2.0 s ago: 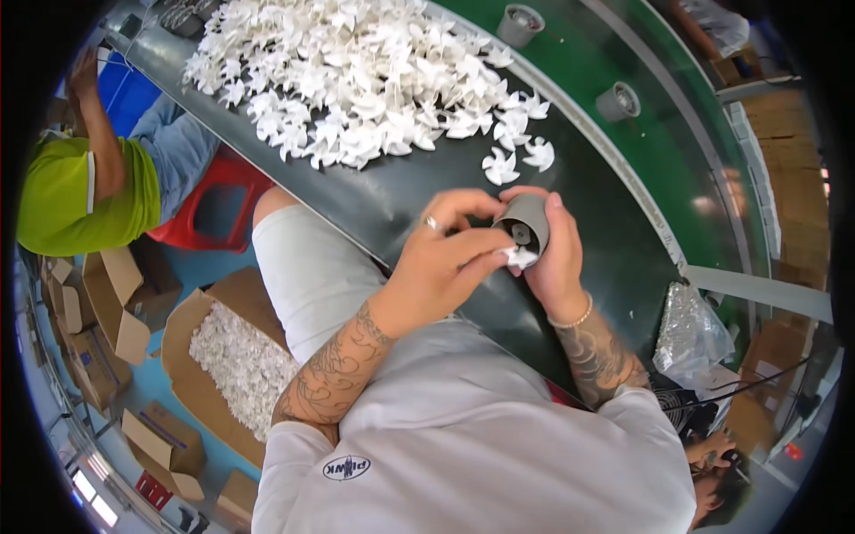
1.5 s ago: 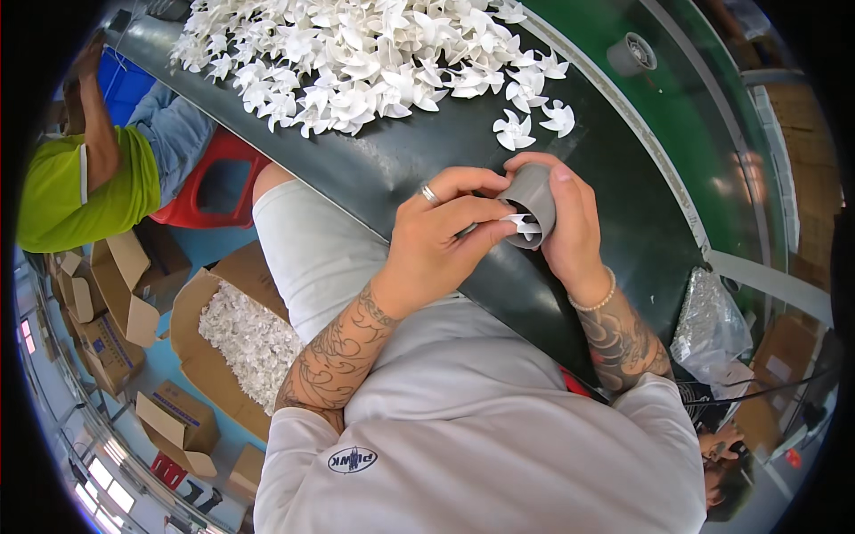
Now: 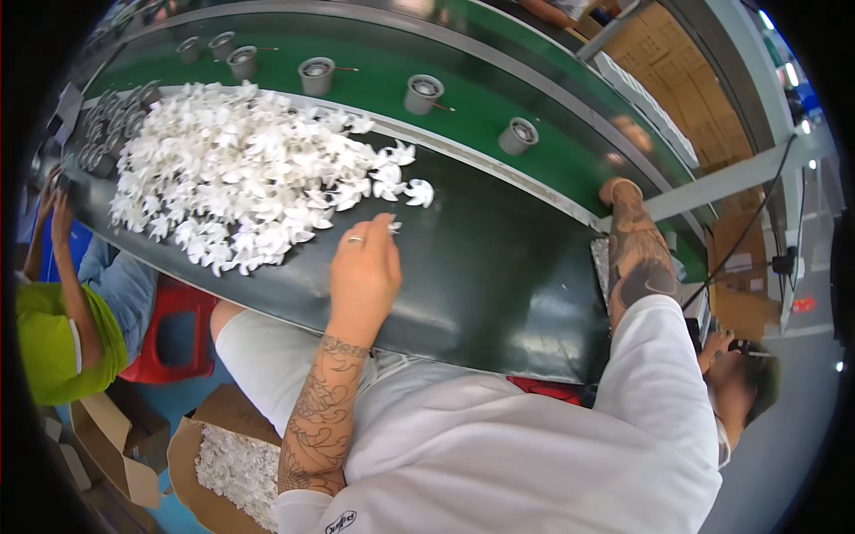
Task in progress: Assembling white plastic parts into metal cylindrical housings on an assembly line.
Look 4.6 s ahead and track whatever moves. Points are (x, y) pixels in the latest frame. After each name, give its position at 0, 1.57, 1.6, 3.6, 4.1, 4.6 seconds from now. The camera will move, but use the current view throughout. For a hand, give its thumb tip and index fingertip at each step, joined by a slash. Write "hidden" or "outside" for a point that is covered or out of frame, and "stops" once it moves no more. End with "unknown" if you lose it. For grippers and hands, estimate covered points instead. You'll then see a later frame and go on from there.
grey cylindrical housing: hidden (405, 252) (404, 251) (482, 154) stops
white plastic fan blade: (393, 227) (411, 279) (412, 278) hidden hidden hidden
grey cylindrical housing: hidden hidden hidden hidden (587, 206) (495, 198)
white plastic fan blade: (419, 194) (419, 194) (419, 194) (426, 231) (438, 226) (442, 227)
left hand: (387, 240)/(387, 218) (411, 278)/(389, 276) (411, 277)/(387, 276) (428, 238)/(427, 215) (437, 236)/(437, 225) (437, 233)/(439, 220)
right hand: (602, 190)/(609, 189) (431, 226)/(398, 241) (431, 227)/(398, 241) (643, 211)/(653, 208) (608, 194)/(593, 183) (502, 171)/(465, 176)

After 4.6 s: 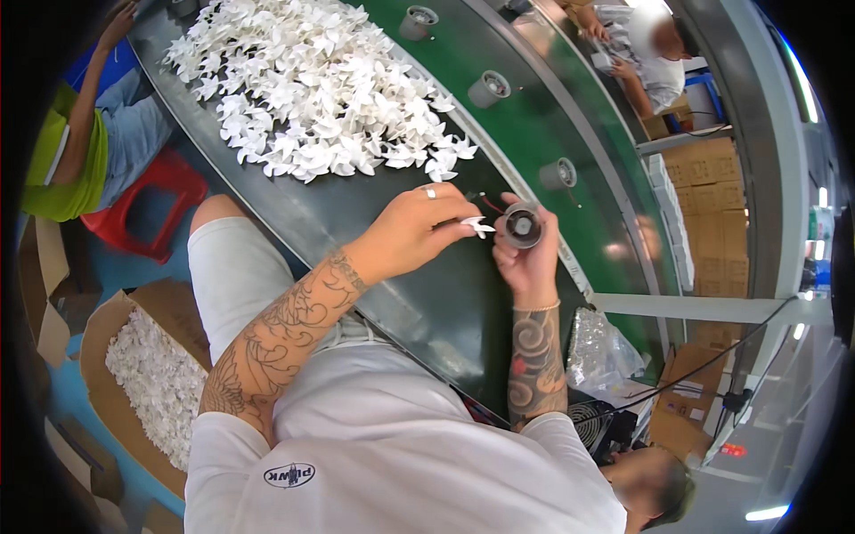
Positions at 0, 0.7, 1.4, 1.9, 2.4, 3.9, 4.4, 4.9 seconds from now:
grey cylindrical housing: (521, 226) (488, 233) (485, 238) hidden hidden (514, 116) stops
white plastic fan blade: (477, 226) (484, 242) (480, 247) hidden hidden hidden hidden hidden
left hand: (467, 229)/(474, 218) (468, 244)/(471, 232) (475, 245)/(470, 219) (455, 240)/(453, 236) (212, 364)/(200, 361) (206, 359)/(188, 348) (209, 364)/(196, 356) (203, 366)/(197, 364)
right hand: (541, 205)/(505, 194) (510, 214)/(471, 208) (502, 212)/(468, 218) (564, 185)/(594, 180) (593, 203)/(596, 197) (577, 214)/(580, 219) stops

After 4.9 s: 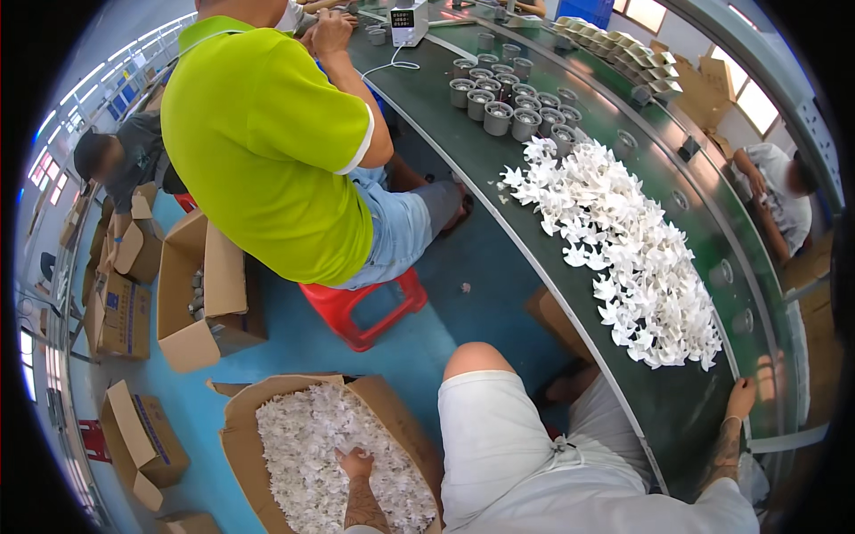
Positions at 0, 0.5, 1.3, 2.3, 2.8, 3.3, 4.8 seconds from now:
handful of white fan blades: (353, 454) (321, 468) (593, 267) (693, 352) (666, 377) (666, 377) hidden
left hand: (372, 456)/(365, 453) (341, 462)/(332, 461) (616, 290)/(609, 276) (693, 391)/(696, 389) (658, 415)/(686, 396) (651, 407)/(659, 368) (414, 476)/(393, 462)
right hand: (743, 380)/(743, 383) (741, 377)/(746, 372) (732, 379)/(735, 371) (730, 378)/(733, 371) (729, 377)/(731, 368) (670, 421)/(687, 379) (649, 459)/(647, 435)

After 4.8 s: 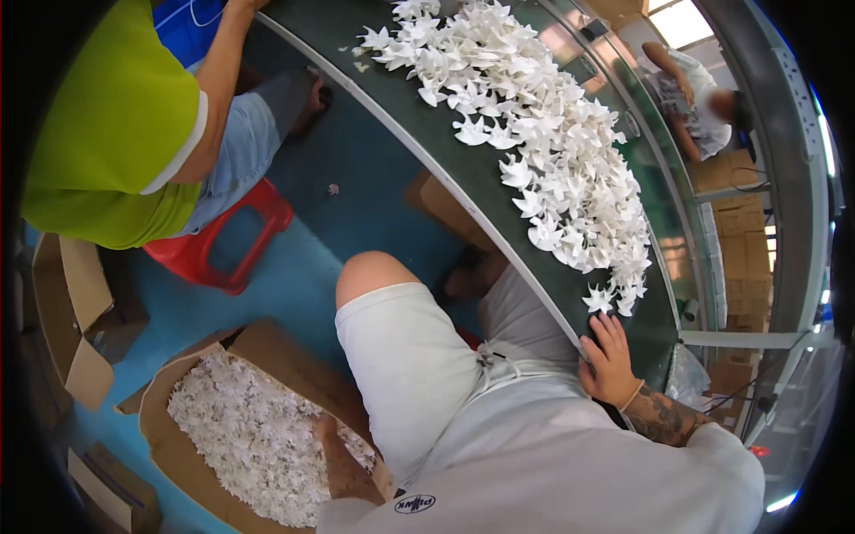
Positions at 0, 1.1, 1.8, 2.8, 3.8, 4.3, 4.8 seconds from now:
handful of white fan blades: hidden (310, 433) (237, 461) (639, 232) hidden hidden hidden
grey cylindrical housing: hidden hidden (706, 288) (680, 276) (683, 265) (679, 256) (678, 253)
left hand: (337, 414)/(312, 406) (316, 420)/(304, 422) (248, 450)/(223, 446) (625, 262)/(645, 243) (317, 416)/(312, 408) (341, 415)/(326, 417) (340, 414)/(330, 413)
right hand: (587, 362)/(583, 339) (581, 361)/(573, 341) (574, 363)/(565, 343) (685, 266)/(692, 264) (677, 254)/(685, 251) (673, 245)/(679, 247) (673, 244)/(680, 245)

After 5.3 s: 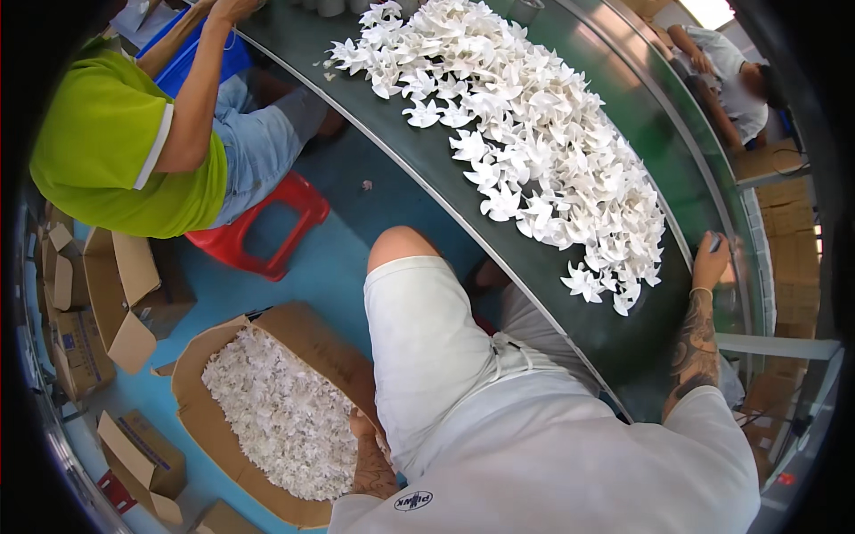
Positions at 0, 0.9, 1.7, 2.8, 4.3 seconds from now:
handful of white fan blades: hidden (317, 309) (712, 323) (707, 319) (669, 324)
left hand: (367, 406)/(356, 406) (275, 300)/(293, 282) (672, 333)/(692, 318) (659, 327)/(685, 308) (631, 364)/(643, 347)

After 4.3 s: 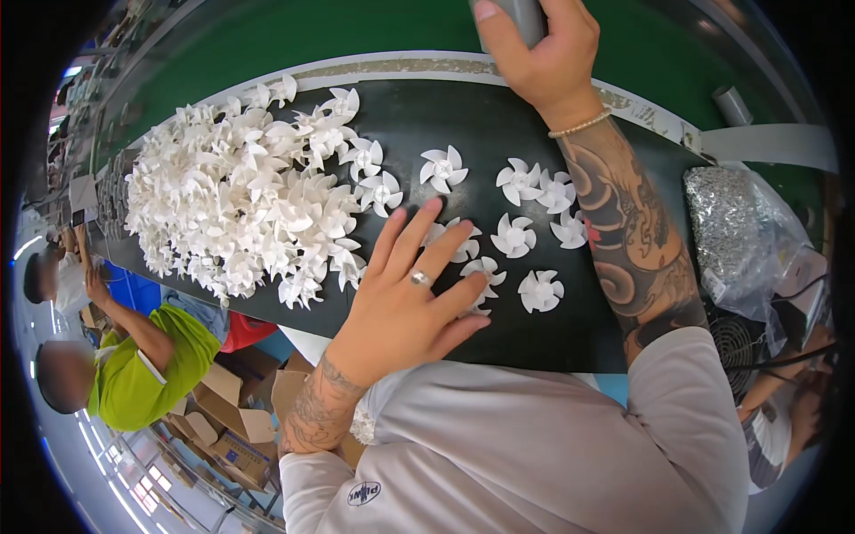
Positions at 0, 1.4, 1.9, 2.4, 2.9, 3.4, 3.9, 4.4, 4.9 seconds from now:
grey cylindrical housing: (510, 20) (574, 17) (446, 130) (413, 184) (402, 208) (389, 249) (389, 258) (389, 261) (400, 288)
handful of white fan blades: (505, 227) (420, 185) (334, 205) stops
white plastic fan blade: hidden hidden (423, 195) (405, 236) (399, 254) (404, 275) (397, 290) (384, 296) (388, 319)
left hand: (474, 314)/(476, 286) (485, 267)/(482, 254) (405, 217)/(401, 181) (387, 263)/(383, 250) (397, 274)/(371, 246) (398, 285)/(384, 273) (384, 292)/(367, 281) (386, 302)/(364, 292) (399, 333)/(354, 330)
right hand: (491, 0)/outside outside/(582, 2) (475, 61)/(421, 81) (443, 112)/(376, 153) (427, 139)/(370, 173) (404, 187)/(354, 214) (398, 195)/(352, 222) (407, 204)/(358, 223) (393, 237)/(372, 255)

